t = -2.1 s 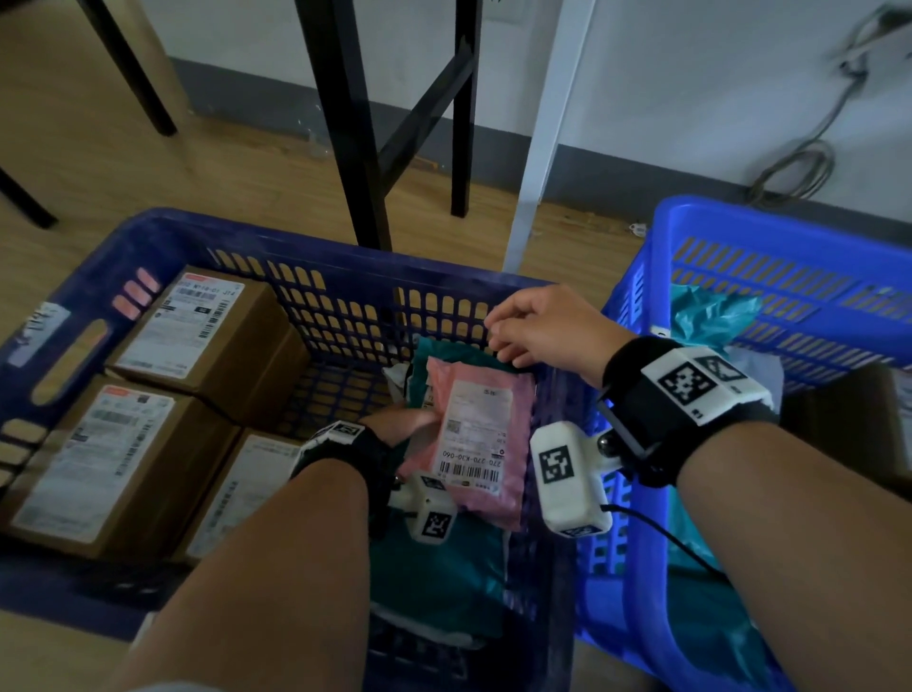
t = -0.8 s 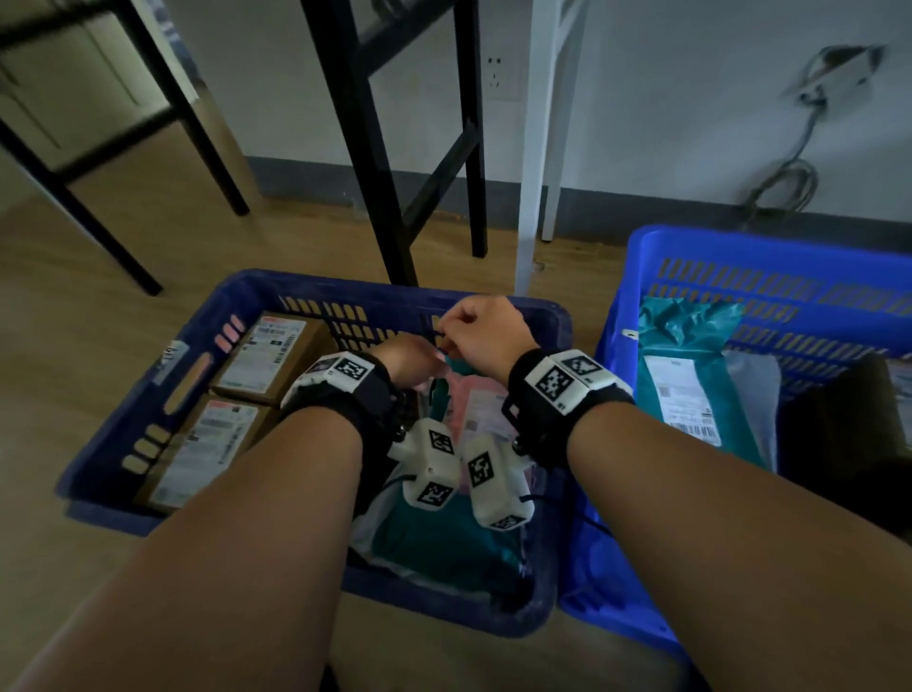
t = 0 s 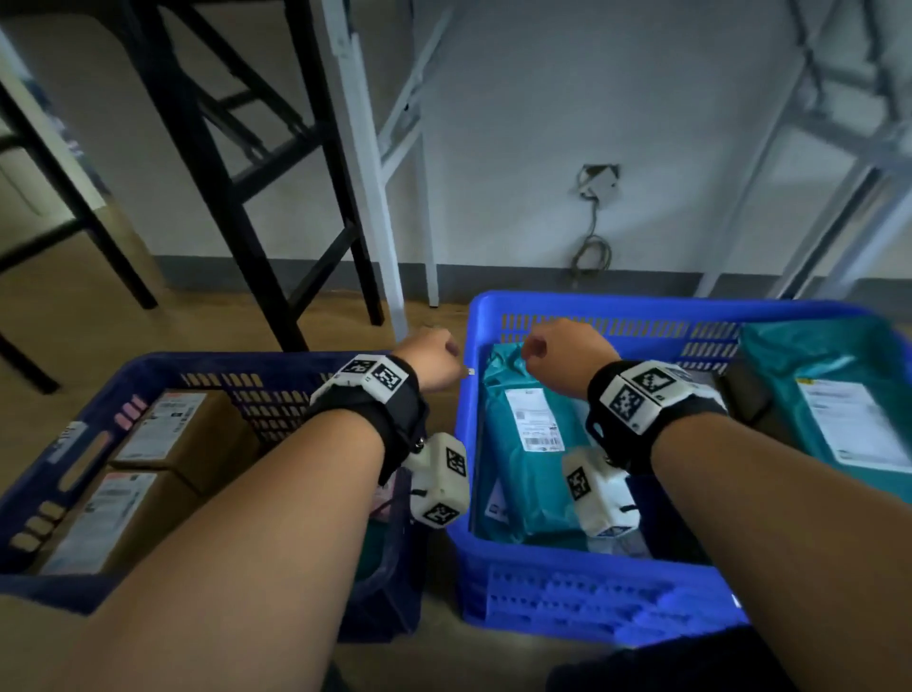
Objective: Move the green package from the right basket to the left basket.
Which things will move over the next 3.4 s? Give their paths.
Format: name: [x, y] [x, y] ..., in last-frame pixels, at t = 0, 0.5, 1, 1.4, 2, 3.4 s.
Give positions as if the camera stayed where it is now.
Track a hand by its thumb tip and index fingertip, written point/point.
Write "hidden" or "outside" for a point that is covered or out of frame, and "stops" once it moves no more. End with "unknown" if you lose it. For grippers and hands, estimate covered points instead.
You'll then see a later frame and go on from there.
green package with white label: [534, 439] [534, 439] [534, 439] [534, 439] [545, 444] [601, 364]
left hand: [461, 368]/[460, 356] [521, 390]/[520, 380] [552, 385]/[550, 377] [538, 398]/[522, 398] [533, 441]/[514, 437] [526, 306]/[492, 255]
right hand: [534, 355]/[525, 359] [635, 372]/[628, 380] [673, 371]/[671, 385] [652, 400]/[651, 411] [594, 472]/[602, 474] [642, 337]/[656, 341]

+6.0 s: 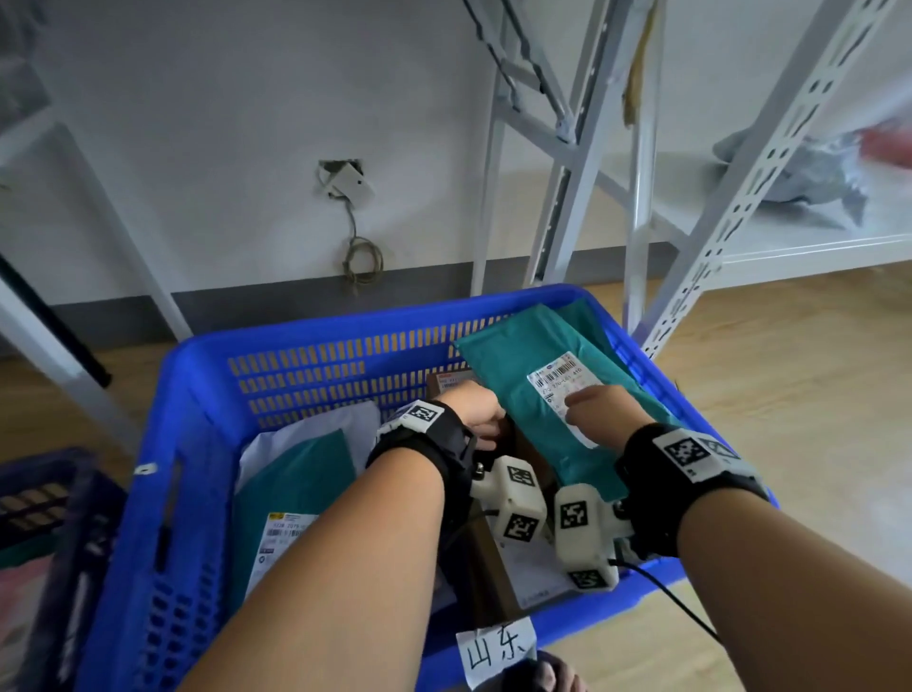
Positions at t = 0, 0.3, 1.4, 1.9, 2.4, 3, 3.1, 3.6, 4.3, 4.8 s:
green package with white label: [563, 397] [586, 391] stops
green package with yellow-marked label: [289, 521] [289, 521] [289, 521] [273, 544] [254, 537] [209, 535] [200, 526] [174, 467] [194, 455] [156, 448]
left hand: [501, 409]/[506, 405] [525, 405]/[536, 398] unknown
right hand: [578, 407]/[563, 396] [606, 401]/[590, 397] [367, 463]/[370, 462] [334, 523]/[344, 525] [354, 465]/[352, 464] [378, 394]/[377, 395] [368, 390]/[370, 387] [356, 396]/[354, 388] [360, 398]/[355, 391] [336, 378]/[326, 375]

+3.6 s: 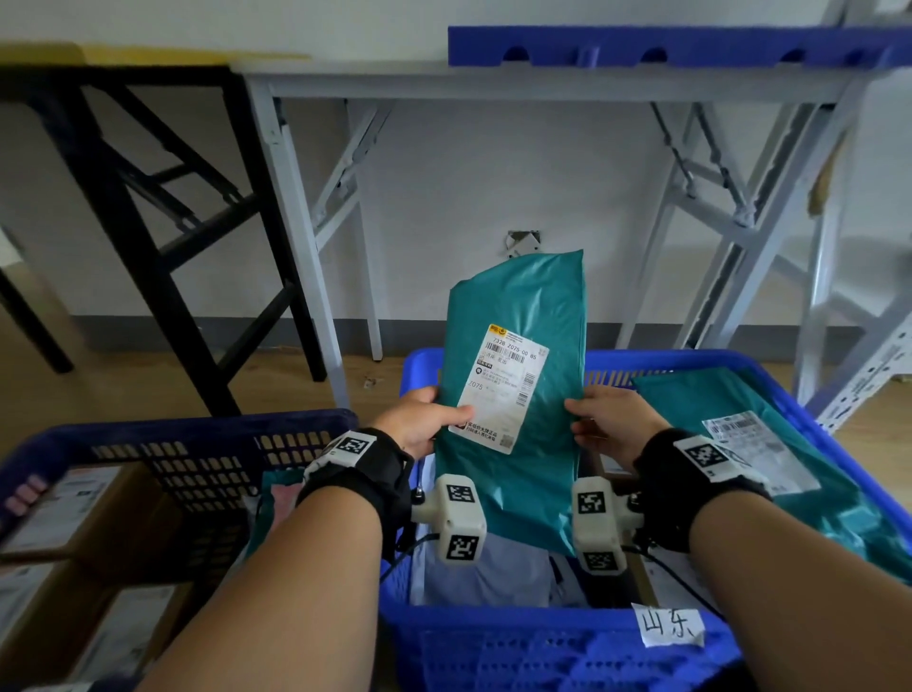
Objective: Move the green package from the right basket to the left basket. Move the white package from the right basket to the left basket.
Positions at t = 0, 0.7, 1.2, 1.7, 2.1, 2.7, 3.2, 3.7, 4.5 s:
green package with yellow-marked label: [514, 399] [514, 398] [499, 389] [262, 385] [228, 521] [269, 555] [267, 554] [295, 490] [295, 490]
left hand: [471, 419]/[468, 401] [474, 420]/[473, 401] [458, 402]/[455, 380] [249, 361]/[261, 358] [204, 496]/[180, 497] [252, 554]/[229, 553] [245, 542]/[227, 539] [338, 394]/[330, 394] [479, 465]/[479, 453]
right hand: [561, 402]/[561, 396] [561, 405]/[559, 398] [549, 386]/[543, 382] [377, 364]/[364, 372] [352, 410]/[339, 422] [351, 415]/[344, 428] [355, 415]/[348, 430] [431, 408]/[429, 422] [535, 489]/[542, 487]

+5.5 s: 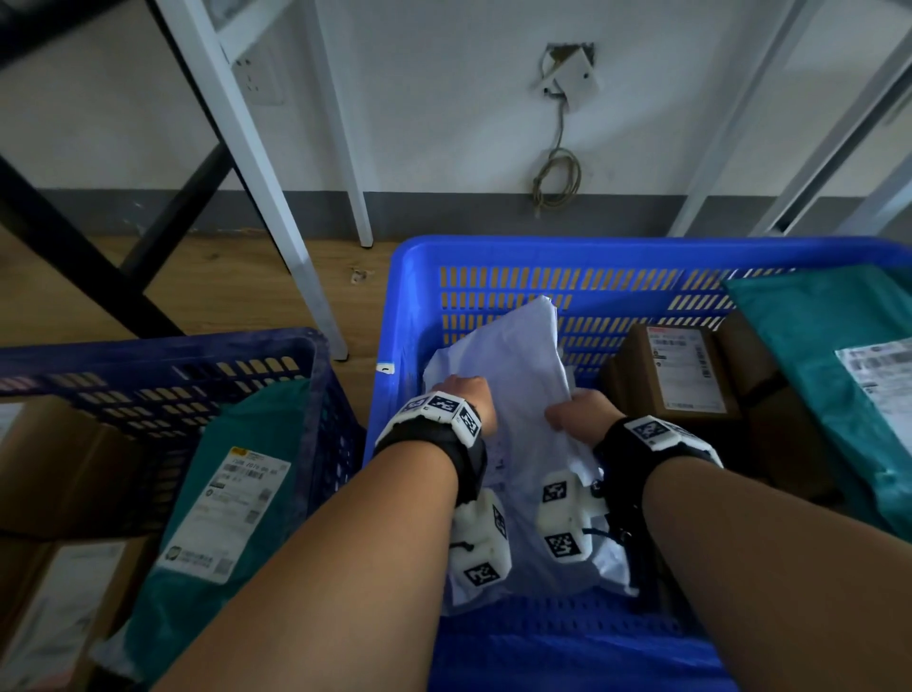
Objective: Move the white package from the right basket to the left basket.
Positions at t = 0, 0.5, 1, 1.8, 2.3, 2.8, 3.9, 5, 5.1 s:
large white package: [516, 449] [570, 411] [581, 341] [570, 332] [582, 263] [513, 242] [525, 242] [800, 383] [802, 381]
left hand: [479, 418]/[478, 408] [492, 385]/[459, 388] [541, 360]/[474, 336] [511, 264]/[541, 259] [452, 210]/[370, 73] [463, 258]/[435, 252] [473, 238]/[453, 239] [807, 390]/[813, 391] [771, 374]/[767, 383]
right hand: [551, 419]/[547, 420] [645, 354]/[627, 360] [673, 333]/[662, 324] [611, 302]/[617, 213] [707, 231]/[699, 235] [637, 217]/[613, 244] [656, 297]/[670, 277] outside outside

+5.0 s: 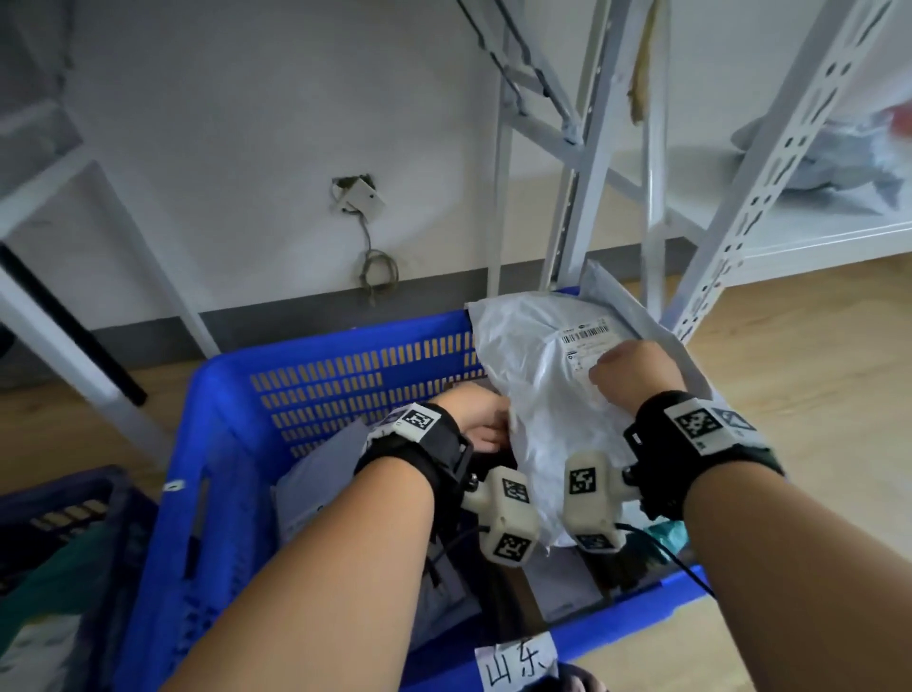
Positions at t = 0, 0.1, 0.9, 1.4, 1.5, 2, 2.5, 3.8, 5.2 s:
large white package: [577, 399] [577, 398] [591, 380] stops
white package with yellow-marked label: [356, 514] [356, 514] [356, 514] [356, 514] [356, 514] [336, 548] [346, 476] [257, 454] [192, 407]
left hand: [523, 412]/[525, 412] [499, 407]/[503, 413] [312, 444]/[314, 441] [301, 476]/[302, 458] [299, 481]/[297, 465] [295, 498]/[286, 486] [293, 468]/[274, 480] [233, 368]/[232, 314] [150, 406]/[146, 398]
right hand: [603, 370]/[606, 370] [594, 367]/[597, 366] [406, 411]/[409, 413] [384, 515]/[393, 500] [367, 509]/[384, 511] [359, 513]/[375, 518] [402, 427]/[403, 432] [351, 367]/[354, 382] [300, 375]/[293, 367]

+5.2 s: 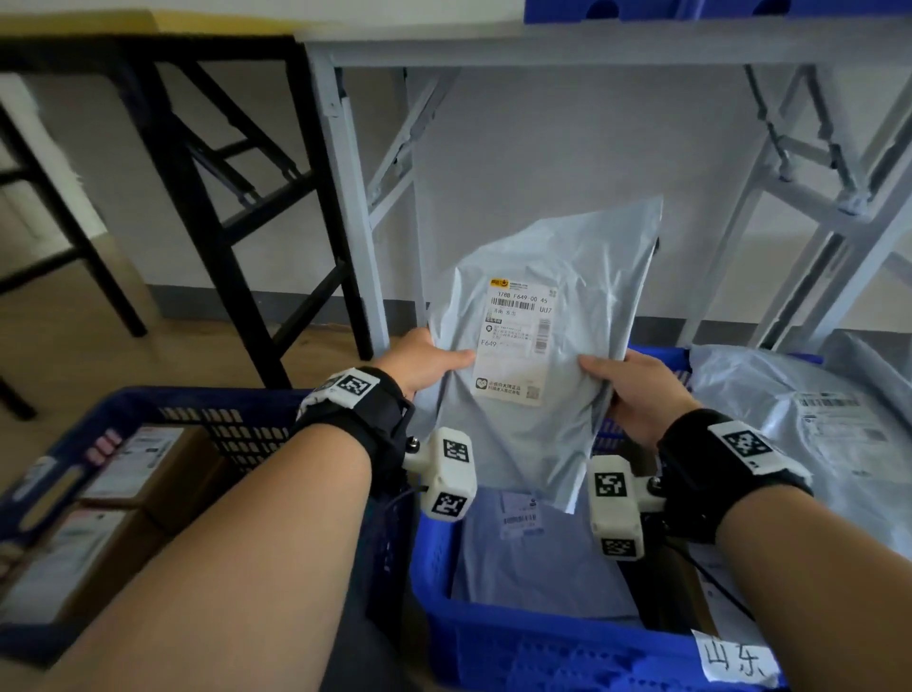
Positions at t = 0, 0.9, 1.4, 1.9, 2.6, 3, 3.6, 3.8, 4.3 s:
white package with yellow-marked label: [539, 357] [302, 483] [327, 514] [329, 518] [315, 494] stops
pale grey-white package: [539, 559] [539, 559] [539, 559] [539, 559] [539, 559] [539, 559] [539, 559] [539, 559] [537, 477]
left hand: [487, 352]/[461, 348] [244, 487]/[228, 482] [286, 536]/[273, 524] [318, 515]/[258, 472] [495, 383]/[482, 373] [514, 466]/[511, 451] [514, 486]/[508, 477] [504, 480]/[499, 470] [510, 482]/[502, 471]
right hand: [578, 360]/[571, 353] [441, 377]/[433, 389] [437, 389]/[431, 402] [442, 391]/[436, 406] [543, 412]/[543, 428] [579, 473]/[588, 478] [581, 524]/[594, 526] [563, 560]/[571, 566] [569, 502]/[566, 502]

